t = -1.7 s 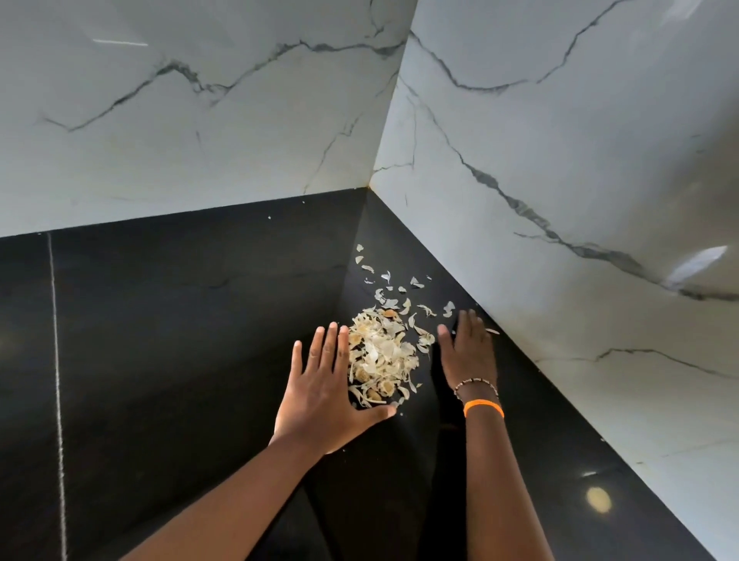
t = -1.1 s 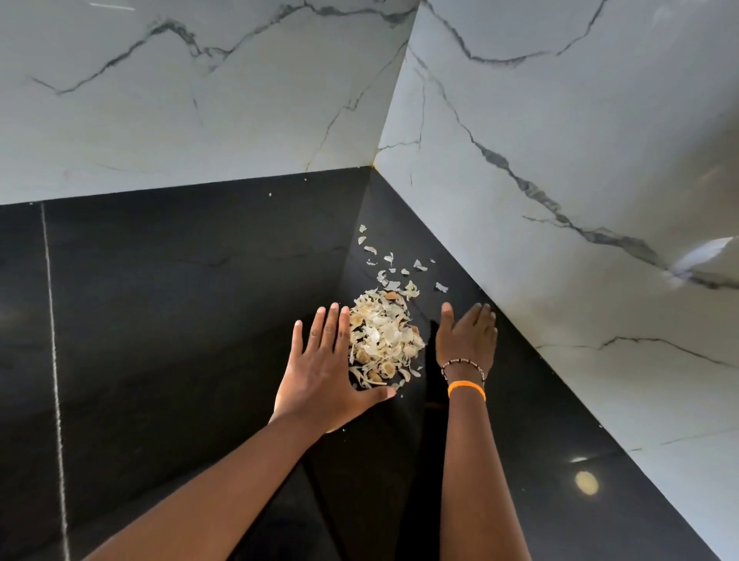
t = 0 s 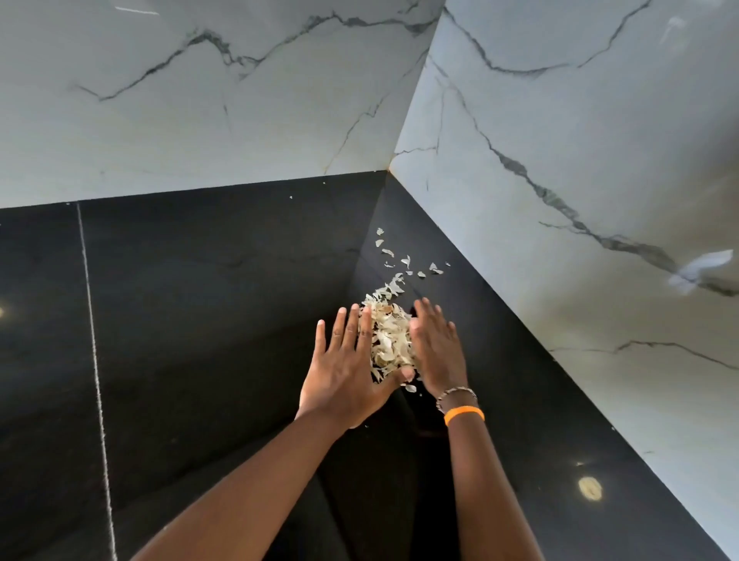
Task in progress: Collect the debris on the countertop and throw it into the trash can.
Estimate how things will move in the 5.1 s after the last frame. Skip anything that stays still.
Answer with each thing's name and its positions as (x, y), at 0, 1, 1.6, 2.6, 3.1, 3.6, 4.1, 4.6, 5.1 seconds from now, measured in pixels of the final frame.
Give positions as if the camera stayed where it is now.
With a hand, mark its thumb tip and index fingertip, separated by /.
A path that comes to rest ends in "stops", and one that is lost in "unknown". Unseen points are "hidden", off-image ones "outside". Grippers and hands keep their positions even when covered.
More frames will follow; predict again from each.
pile of garlic peels: (390, 338) (379, 324) (359, 309) (347, 325) (340, 326) (340, 326) (340, 326) (340, 326) (326, 334)
left hand: (409, 367)/(364, 303) (350, 332)/(314, 274) (328, 321)/(306, 252) (300, 272)/(254, 234) (305, 276)/(263, 237) (303, 272)/(261, 231) (301, 271)/(260, 230) (307, 278)/(273, 237) (331, 331)/(322, 274)
right hand: (421, 322)/(419, 301) (358, 338)/(432, 315) (345, 316)/(383, 271) (354, 277)/(350, 254) (347, 258)/(342, 239) (293, 208)/(298, 200) (279, 210)/(283, 196) (369, 272)/(361, 266) (321, 321)/(335, 286)

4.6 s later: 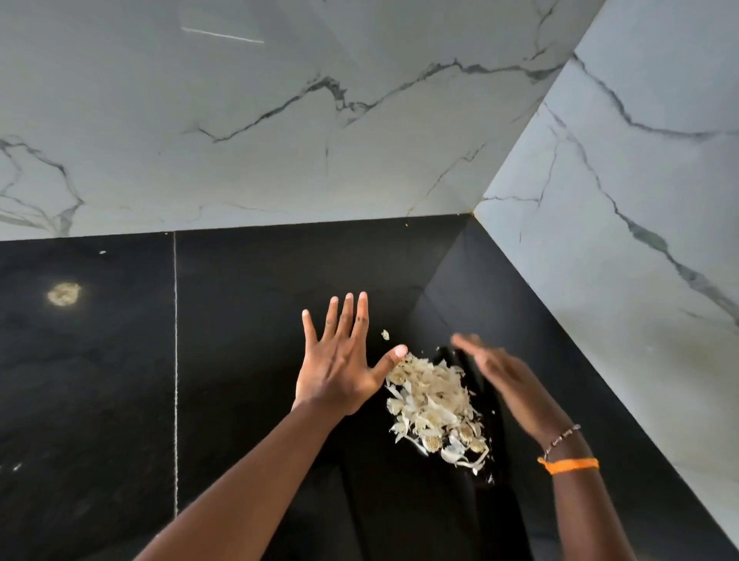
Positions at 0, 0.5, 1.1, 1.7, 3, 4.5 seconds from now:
pile of garlic peels: (434, 409) (411, 411) outside outside outside outside
left hand: (400, 348)/(361, 290) (421, 414)/(409, 337) outside/(393, 560) outside/(327, 476) outside/(326, 472) outside/(323, 474)
right hand: (469, 349)/(453, 333) (420, 410)/(421, 353) outside outside (356, 467)/(367, 406) (448, 456)/(454, 419)

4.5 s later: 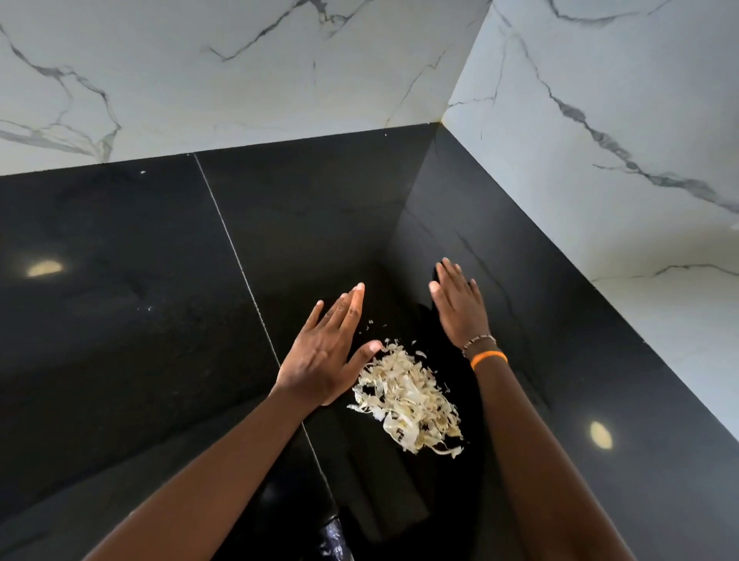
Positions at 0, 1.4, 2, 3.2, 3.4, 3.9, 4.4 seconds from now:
pile of garlic peels: (406, 400) (403, 417) (405, 422) (404, 420) (405, 417) (408, 408) (424, 405)
left hand: (376, 340)/(359, 283) (387, 375)/(391, 338) (309, 324)/(327, 304) (370, 455)/(379, 354) (369, 451)/(384, 353) (393, 435)/(410, 378) (407, 411)/(400, 398)
right hand: (438, 285)/(440, 265) (383, 431)/(456, 388) (287, 449)/(309, 388) (372, 460)/(435, 404) (396, 458)/(465, 380) (385, 433)/(410, 388) (434, 419)/(442, 415)

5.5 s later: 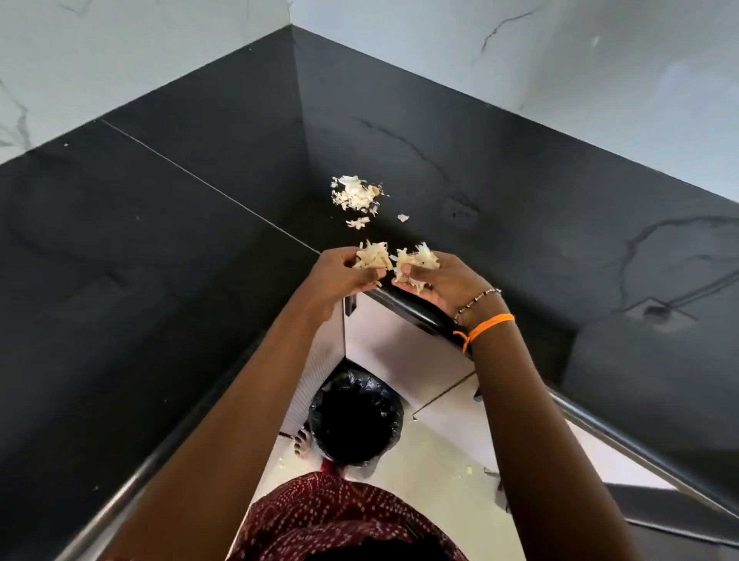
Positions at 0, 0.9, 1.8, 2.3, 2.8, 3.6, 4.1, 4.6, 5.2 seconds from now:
pile of garlic peels: (393, 259) (363, 394) (358, 193) (358, 193) (358, 193) (358, 193) (351, 189) (354, 194) (352, 184)
left hand: (383, 273)/(380, 257) (359, 408)/(356, 399) (340, 425)/(339, 416) (327, 383)/(332, 400) (312, 289)/(310, 277) (309, 224)/(300, 210) (329, 219)/(320, 202) (338, 205)/(318, 163) (345, 181)/(344, 191)
right hand: (402, 273)/(397, 265) (372, 409)/(370, 403) (377, 426)/(370, 420) (356, 382)/(356, 386) (326, 308)/(320, 271) (371, 226)/(400, 183) (358, 182)/(383, 161) (371, 186)/(379, 159) (351, 190)/(353, 178)

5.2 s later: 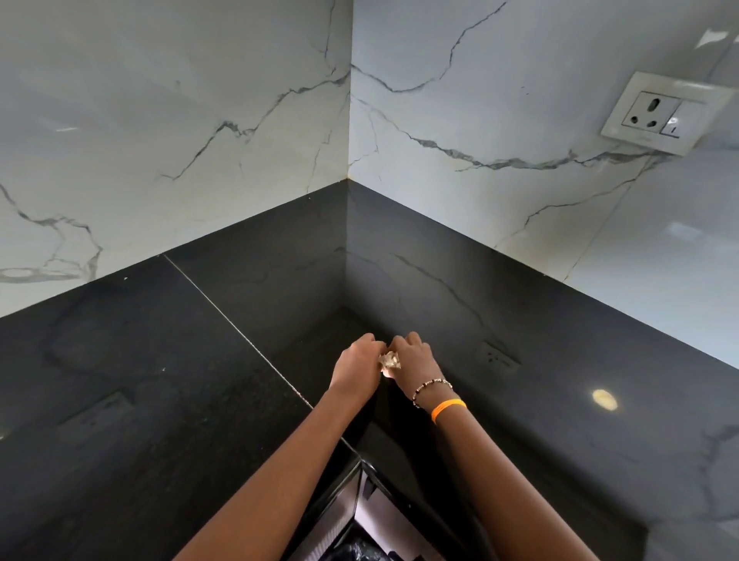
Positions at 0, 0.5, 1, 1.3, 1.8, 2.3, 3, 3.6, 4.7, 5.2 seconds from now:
pile of garlic peels: (389, 362) (399, 361) (397, 423) outside outside (395, 373) (395, 373) (395, 373) (374, 361) (372, 364)
left hand: (382, 353)/(379, 363) (378, 365)/(383, 365) (375, 430)/(379, 421) outside outside outside outside (337, 427)/(350, 441) (387, 421)/(348, 346) (373, 431)/(348, 350)
right hand: (387, 361)/(390, 345) (409, 358)/(423, 364) (405, 429)/(400, 420) outside outside outside outside (370, 460)/(366, 409) (371, 346)/(378, 320) (374, 387)/(357, 347)

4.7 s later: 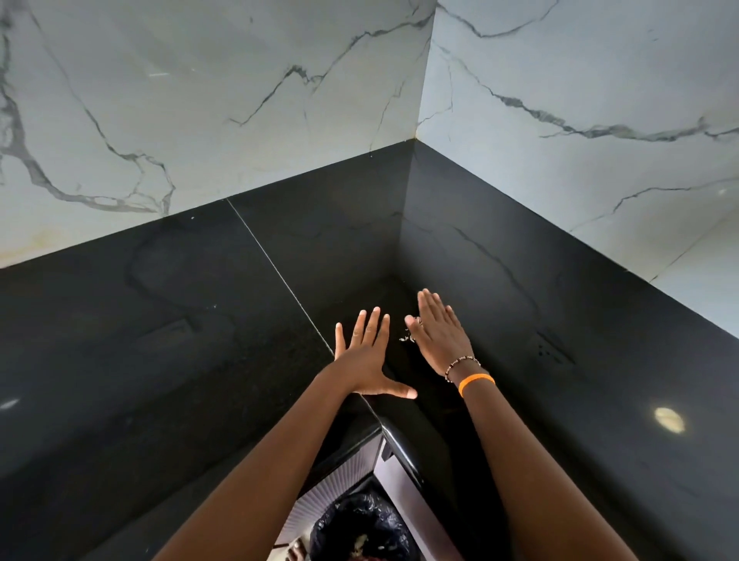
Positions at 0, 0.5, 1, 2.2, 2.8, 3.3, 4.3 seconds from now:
pile of garlic peels: (411, 333) (408, 335) (405, 345) (419, 338) (389, 343) (365, 328) (346, 336)
left hand: (414, 394)/(387, 314) (398, 401)/(386, 317) (401, 342)/(387, 310) (375, 319)/(404, 321) (383, 309)/(409, 308) (358, 298)/(382, 286) (341, 307)/(363, 296)
right hand: (410, 317)/(422, 291) (406, 359)/(396, 316) (409, 347)/(403, 333) (417, 325)/(415, 322) (398, 314)/(382, 315) (417, 356)/(460, 333) (413, 357)/(415, 318)

